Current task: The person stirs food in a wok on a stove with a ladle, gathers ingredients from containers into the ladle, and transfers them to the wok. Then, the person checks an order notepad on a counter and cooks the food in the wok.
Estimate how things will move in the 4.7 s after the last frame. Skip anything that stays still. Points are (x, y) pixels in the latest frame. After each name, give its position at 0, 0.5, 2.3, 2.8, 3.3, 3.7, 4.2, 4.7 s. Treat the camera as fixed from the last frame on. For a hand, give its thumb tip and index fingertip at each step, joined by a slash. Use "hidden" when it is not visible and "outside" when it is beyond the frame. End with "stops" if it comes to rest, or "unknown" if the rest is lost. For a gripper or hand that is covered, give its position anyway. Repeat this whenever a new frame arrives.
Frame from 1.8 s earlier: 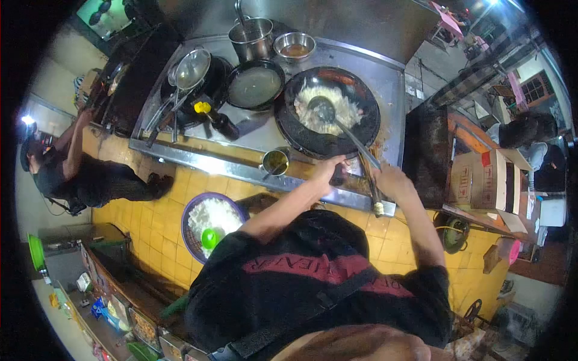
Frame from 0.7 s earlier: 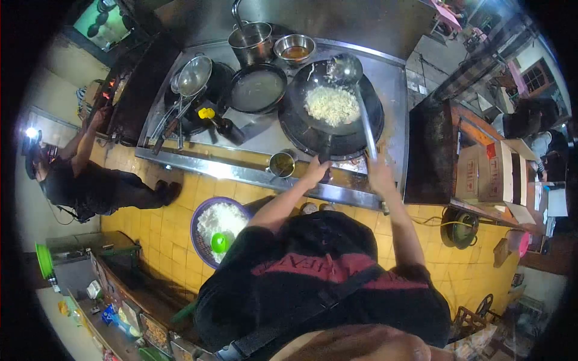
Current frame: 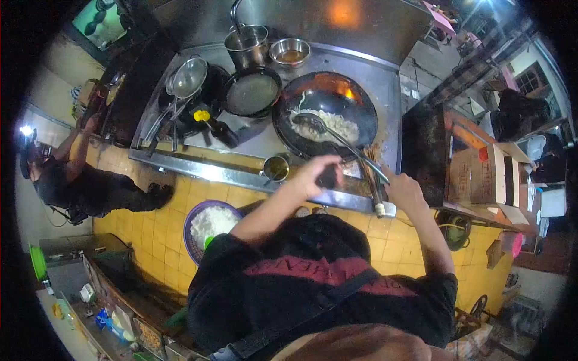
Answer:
black wok with handle: (325, 114) (327, 115) (326, 116) (328, 101) (319, 114) (319, 118) (324, 119) (328, 116)
long metal ladle: (348, 145) (355, 144) (366, 133) (345, 120) (340, 149) (343, 153) (344, 160) (355, 140)
left hand: (338, 154)/(336, 160) (327, 167)/(328, 169) (328, 190)/(328, 192) (325, 162)/(322, 162) (329, 157)/(328, 163) (323, 177)/(323, 182) (321, 174)/(319, 178) (328, 188)/(327, 194)
right hand: (388, 181)/(390, 170) (383, 180)/(380, 167) (391, 177)/(393, 165) (350, 149)/(356, 151) (377, 185)/(378, 174) (370, 189)/(369, 178) (362, 193)/(364, 184) (379, 182)/(379, 169)

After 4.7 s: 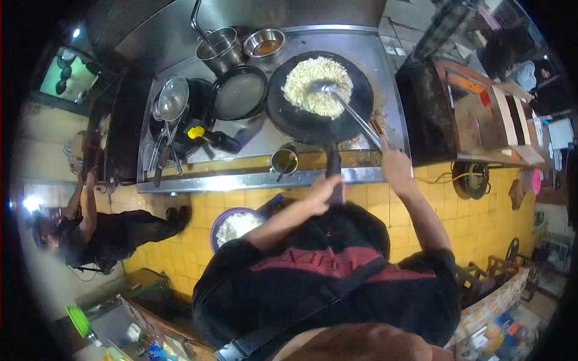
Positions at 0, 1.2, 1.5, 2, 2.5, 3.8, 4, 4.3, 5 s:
black wok with handle: (321, 97) (312, 82) stops
long metal ladle: (354, 114) (315, 50) (317, 52) (322, 59) (328, 68) (323, 60) (329, 64) (324, 64) (316, 62)
left hand: (340, 169)/(341, 175) (308, 177)/(305, 174) (305, 171)/(304, 169) (307, 180)/(305, 176) (300, 187)/(299, 185) stops
right hand: (390, 150)/(386, 137) (316, 3)/(316, 15) (311, 2)/(309, 12) (303, 12)/(304, 22) (318, 7)/(318, 21) (319, 11)/(317, 21) (324, 12)/(320, 21) (325, 15)/(321, 24) (315, 7)/(315, 18)

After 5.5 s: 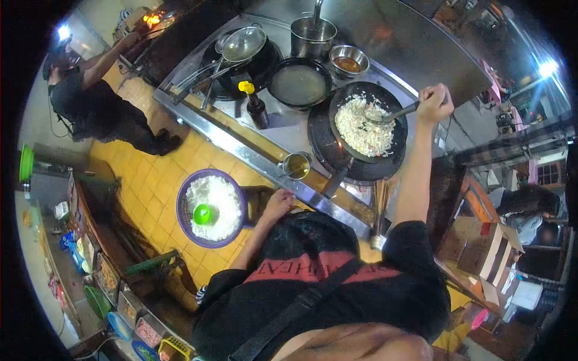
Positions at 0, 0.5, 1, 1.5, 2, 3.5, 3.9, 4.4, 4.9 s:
long metal ladle: (402, 112) (390, 109) (393, 119) (394, 121) (384, 105) (376, 165) (368, 176) (392, 221) (369, 357)
left hand: (293, 195)/(293, 191) (293, 198)/(291, 194) (293, 198)/(292, 194) (286, 202)/(285, 198) (289, 197)/(287, 193) (299, 202)/(299, 197) (302, 204)/(302, 200) (357, 245)/(355, 246) (339, 352)/(334, 348)
right hand: (435, 81)/(427, 89) (418, 75)/(412, 83) (411, 75)/(405, 80) (417, 77)/(410, 83) (424, 71)/(415, 79) (373, 203)/(377, 200) (366, 206)/(362, 210) (369, 257)/(372, 250) (330, 359)/outside

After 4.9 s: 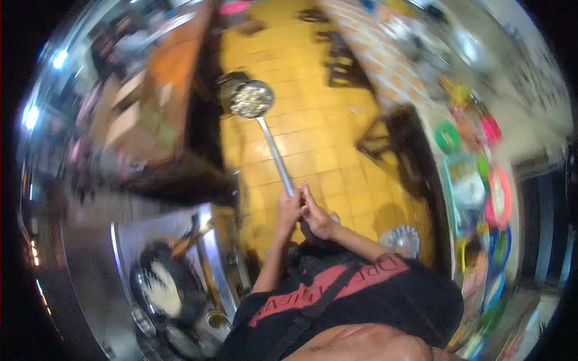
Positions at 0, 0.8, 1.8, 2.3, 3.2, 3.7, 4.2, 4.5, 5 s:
long metal ladle: (274, 151) (442, 143) (462, 152) (464, 157) (467, 160) (466, 160) (466, 164) (467, 161) (468, 159)
small metal spoon: hidden hidden (469, 198) (473, 196) (466, 199) (468, 199) (479, 190) (474, 193) (467, 199)
left hand: (299, 186)/(300, 194) (425, 163)/(422, 160) (450, 162)/(448, 159) (454, 166)/(451, 164) (458, 167)/(454, 166) (456, 167)/(452, 167) (455, 169)/(450, 169) (456, 168)/(452, 168) (458, 167)/(454, 166)
right hand: (304, 206)/(314, 180) (476, 189)/(478, 187) (481, 196)/(478, 196) (487, 197)/(484, 196) (480, 198)/(478, 197) (482, 199)/(479, 198) (490, 191)/(489, 193) (473, 193)/(471, 194) (481, 200)/(478, 198)

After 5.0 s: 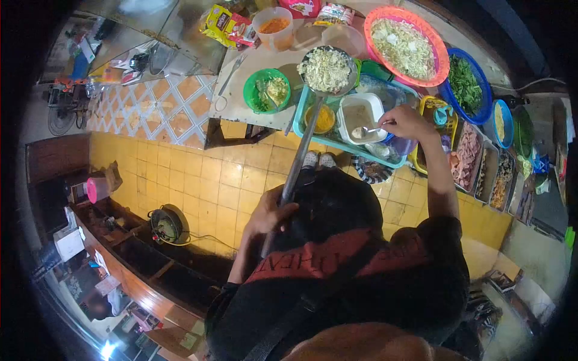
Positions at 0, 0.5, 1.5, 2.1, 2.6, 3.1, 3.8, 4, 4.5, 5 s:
long metal ladle: (305, 141) (309, 143) (311, 139) (311, 140) (317, 139) (341, 128) (371, 150) (365, 154) (361, 163) (368, 160)
small metal spoon: (370, 131) (376, 94) (373, 131) (377, 134) (378, 131) stops
dark sauce bottle with orange cap: hidden hidden hidden hidden hidden (444, 161) (477, 159) (460, 140) (450, 146) (453, 151)
left hand: (297, 203)/(294, 199) (297, 207)/(297, 198) (302, 201)/(300, 195) (302, 201)/(300, 194) (301, 203)/(301, 196) (312, 195)/(312, 186) (321, 202)/(321, 194) (318, 201)/(318, 193) (317, 206)/(312, 197) (320, 203)/(316, 194)
right hand: (387, 126)/(382, 124) (396, 98)/(392, 94) (388, 127)/(384, 125) (393, 127)/(388, 125) (413, 90)/(411, 86) (420, 155)/(434, 153) (467, 153)/(489, 155) (460, 153)/(474, 125) (453, 152)/(447, 128) (456, 159)/(455, 133)

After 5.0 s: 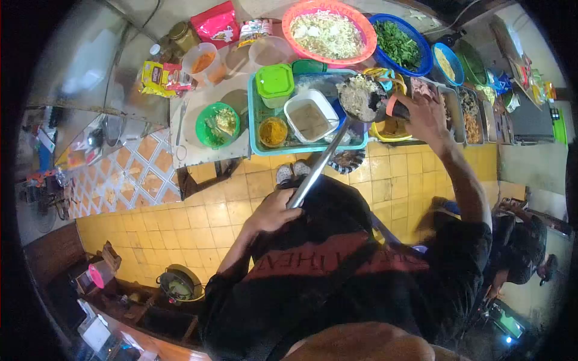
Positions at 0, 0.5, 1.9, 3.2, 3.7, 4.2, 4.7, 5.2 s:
long metal ladle: (328, 152) (322, 139) (315, 136) (348, 128) (374, 130) (412, 168) (440, 132) (447, 127)
dark sauce bottle with orange cap: (406, 108) (420, 114) (405, 121) stops
dark sauce bottle with purple cap: (390, 109) (390, 109) (390, 63) (390, 93) (390, 100) stops
left hand: (300, 209)/(294, 202) (300, 202)/(295, 198) (293, 201)/(292, 196) (332, 195)/(325, 191) (373, 197)/(368, 196) (424, 222)/(418, 223) (458, 179)/(450, 180) (463, 166)/(458, 166)
right hand: (411, 115)/(399, 92) (406, 109)/(427, 103) (393, 69)/(389, 45) (385, 98)/(402, 86) (432, 103)/(439, 94) (452, 141)/(453, 135) (446, 128)/(444, 117) (439, 100)/(435, 89)

